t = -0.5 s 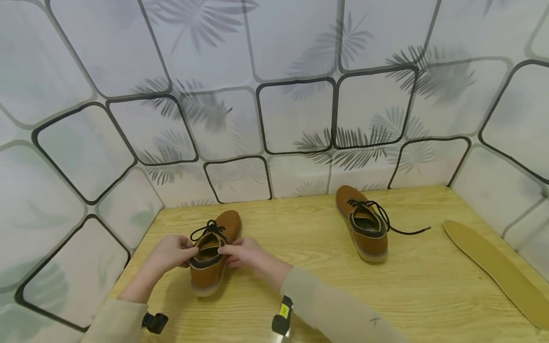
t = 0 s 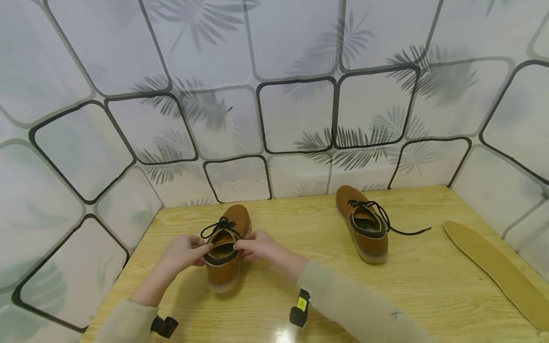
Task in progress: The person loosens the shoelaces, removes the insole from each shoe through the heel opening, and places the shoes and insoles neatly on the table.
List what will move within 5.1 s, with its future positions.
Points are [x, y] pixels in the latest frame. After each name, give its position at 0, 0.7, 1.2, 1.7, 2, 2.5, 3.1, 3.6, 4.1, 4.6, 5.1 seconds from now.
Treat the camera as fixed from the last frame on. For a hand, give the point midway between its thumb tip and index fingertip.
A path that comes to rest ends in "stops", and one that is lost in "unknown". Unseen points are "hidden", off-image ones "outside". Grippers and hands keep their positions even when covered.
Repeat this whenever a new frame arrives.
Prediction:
brown leather shoe: [228, 248] [248, 246] [262, 251] [280, 259] [288, 265] [300, 276] stops
black shoelace: [223, 225] [242, 225] [257, 231] [273, 239] [280, 247] [289, 257] stops
left hand: [211, 248] [232, 249] [248, 257] [267, 269] [277, 279] [291, 293] [284, 286] [267, 267] [258, 249] [258, 241] [265, 239]
right hand: [237, 246] [258, 244] [276, 248] [295, 256] [304, 261] [315, 270] [323, 265] [332, 267] [334, 278] [330, 283] [330, 283]

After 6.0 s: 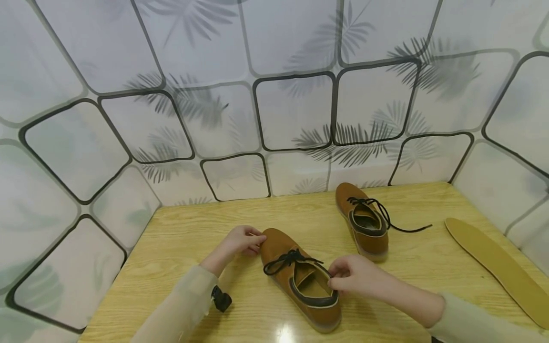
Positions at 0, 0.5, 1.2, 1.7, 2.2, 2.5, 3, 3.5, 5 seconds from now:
black shoelace: [291, 257] [292, 258] [294, 261] [296, 267] [298, 272] stops
left hand: [265, 237] [262, 239] [252, 254] [247, 271] [246, 283] [246, 285] [247, 281] [251, 276] [252, 279]
right hand: [328, 281] [330, 274] [332, 261] [330, 258] [330, 258] [331, 259] [332, 259] [332, 259] [310, 260]

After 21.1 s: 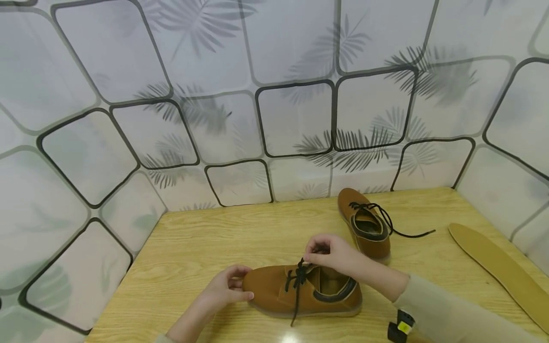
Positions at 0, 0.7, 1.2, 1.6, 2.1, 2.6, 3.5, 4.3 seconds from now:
right hand: [305, 258] [307, 250] [307, 241] [297, 241] [286, 257] [289, 266] [301, 269] [299, 271]

